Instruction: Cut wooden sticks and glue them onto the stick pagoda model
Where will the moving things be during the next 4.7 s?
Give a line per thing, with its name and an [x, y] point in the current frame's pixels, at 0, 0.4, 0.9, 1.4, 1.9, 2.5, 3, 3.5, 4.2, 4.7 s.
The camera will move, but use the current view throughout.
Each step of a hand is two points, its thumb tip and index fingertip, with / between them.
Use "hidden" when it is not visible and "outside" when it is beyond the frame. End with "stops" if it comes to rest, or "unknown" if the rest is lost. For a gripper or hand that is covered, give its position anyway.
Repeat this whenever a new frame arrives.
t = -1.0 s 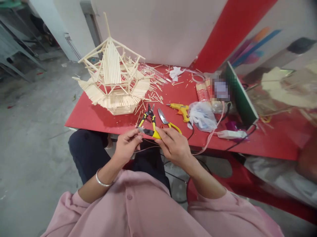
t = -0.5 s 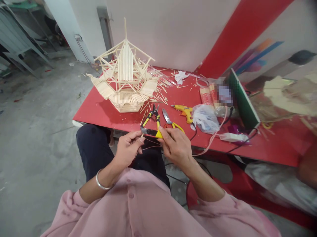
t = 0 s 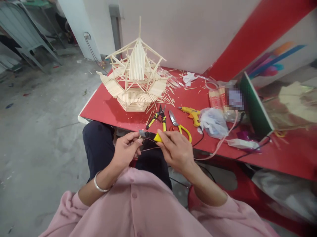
yellow utility knife: [157, 138] [150, 135] [177, 101] [201, 91] [197, 90] stops
yellow hot glue gun: [192, 114] [192, 114] [192, 114] [192, 114] [192, 112] [212, 85] [178, 67] [167, 56] [157, 43] [153, 43]
short wooden stick: [139, 138] [139, 139] [130, 145] [131, 110] [126, 84] [126, 77] [129, 74] stops
left hand: [145, 139]/[144, 135] [144, 140]/[142, 138] [134, 144]/[135, 142] [135, 115]/[133, 117] [131, 87]/[129, 91] [130, 82]/[130, 84] [129, 80]/[129, 81] [131, 79]/[131, 81] [130, 83]/[130, 83] [129, 85]/[129, 85]
right hand: [163, 140]/[160, 126] [159, 141]/[156, 127] [202, 117]/[207, 106] [193, 96]/[197, 97] [191, 120]/[195, 120] [203, 105]/[207, 108] [173, 95]/[182, 100] [170, 89]/[176, 92] [156, 66]/[169, 56] [158, 65]/[165, 54]

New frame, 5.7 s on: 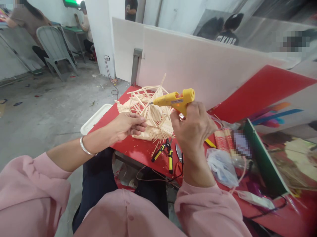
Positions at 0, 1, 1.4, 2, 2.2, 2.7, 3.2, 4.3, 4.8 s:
yellow hot glue gun: [176, 100] [179, 109] [182, 110] [184, 110] [183, 109] [179, 103] [176, 103] hidden [240, 143]
left hand: [146, 119]/[145, 121] [146, 117]/[147, 118] [147, 117]/[148, 118] [145, 116]/[147, 117] [145, 116]/[148, 117] [145, 115]/[147, 117] [146, 115]/[148, 118] [145, 116]/[147, 116] [134, 123]/[136, 121]
right hand: [177, 111]/[182, 103] [180, 117]/[185, 107] [180, 118]/[186, 109] [180, 118]/[185, 112] [179, 118]/[184, 110] [177, 113]/[183, 104] [177, 112]/[182, 102] [184, 120]/[189, 117] [194, 139]/[213, 149]

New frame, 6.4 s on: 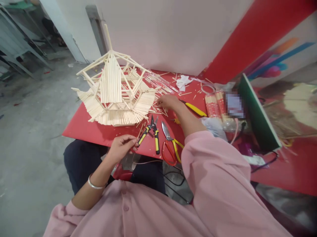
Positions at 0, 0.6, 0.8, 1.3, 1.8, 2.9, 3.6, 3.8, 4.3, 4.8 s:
yellow hot glue gun: [177, 120] [177, 120] [177, 120] [184, 123] [201, 108] [131, 73] [129, 75] [129, 76] stops
short wooden stick: hidden [141, 136] [127, 140] [112, 123] [101, 105] [103, 96] stops
left hand: [140, 140]/[139, 142] [139, 141]/[141, 139] [130, 145]/[132, 142] [117, 128]/[114, 127] [102, 112]/[98, 109] [107, 105]/[102, 100] [110, 102]/[104, 98] [111, 102]/[106, 99] [109, 102]/[105, 99] [106, 104]/[103, 101]
right hand: [159, 107]/[158, 107] [150, 137]/[144, 139] [131, 142]/[126, 142] [187, 127]/[191, 125] [195, 122]/[194, 120] [134, 88]/[143, 66] [135, 90]/[145, 75] [136, 90]/[146, 76] [136, 92]/[144, 75] [139, 91]/[149, 75]

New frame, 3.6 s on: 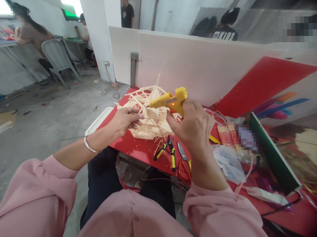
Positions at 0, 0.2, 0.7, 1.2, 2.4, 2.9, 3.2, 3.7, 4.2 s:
yellow hot glue gun: [170, 101] [171, 101] [170, 102] [173, 102] [197, 135] stops
left hand: [145, 116]/[141, 112] [146, 116]/[142, 113] [145, 116]/[141, 113] [142, 117]/[139, 114] [150, 144]/[150, 145] [150, 144]/[149, 144] [151, 144]/[150, 144] [148, 144]/[150, 144] [150, 143]/[151, 142]
right hand: [170, 111]/[178, 102] [170, 111]/[178, 103] [170, 112]/[177, 102] [173, 112]/[181, 103] [198, 141]/[201, 142] [200, 141]/[204, 138] [184, 134]/[180, 133] [174, 127]/[171, 125] [173, 125]/[171, 125]

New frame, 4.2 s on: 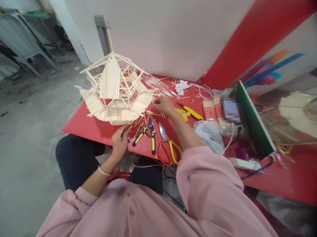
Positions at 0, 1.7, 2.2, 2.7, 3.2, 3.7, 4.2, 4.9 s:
yellow utility knife: [191, 112] [191, 112] [191, 112] [188, 110] [209, 101] [133, 154] [125, 157] [115, 156]
short wooden stick: hidden [137, 139] [133, 146] [133, 141] [130, 139] [121, 148] [115, 145] [112, 146]
right hand: [154, 106]/[153, 106] [137, 136]/[138, 134] [137, 144]/[134, 142] [189, 119]/[191, 115] [200, 110]/[205, 104] [144, 156]/[142, 141] [140, 157]/[136, 143] [133, 155]/[128, 141]

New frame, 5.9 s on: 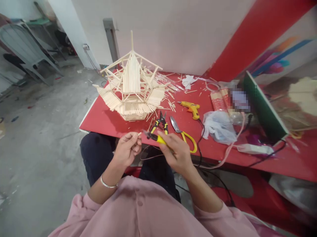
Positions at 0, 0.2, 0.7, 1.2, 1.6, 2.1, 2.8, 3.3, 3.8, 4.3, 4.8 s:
yellow utility knife: [158, 139] [154, 140] [176, 132] [154, 134] [154, 137] [151, 139] [159, 144] [188, 124] [156, 140] [193, 121] [199, 128]
short wooden stick: [139, 135] [137, 135] [135, 153] [143, 138] [138, 137] [137, 138] [142, 142] [129, 149] [140, 138] [131, 133] [126, 121]
left hand: [138, 132]/[137, 138] [138, 133]/[136, 141] [136, 142]/[135, 150] [143, 138]/[140, 139] [140, 132]/[141, 135] [141, 138]/[142, 142] [144, 144]/[143, 152] [133, 149]/[133, 155] [145, 137]/[142, 143] [132, 129]/[134, 136] [130, 120]/[129, 125]
right hand: [163, 143]/[158, 131] [156, 146]/[151, 134] [170, 134]/[168, 125] [144, 136]/[145, 129] [148, 138]/[148, 131] [154, 144]/[151, 133] [158, 147]/[157, 137] [190, 133]/[192, 126] [157, 145]/[153, 134] [194, 122]/[197, 120] [175, 136]/[177, 131]

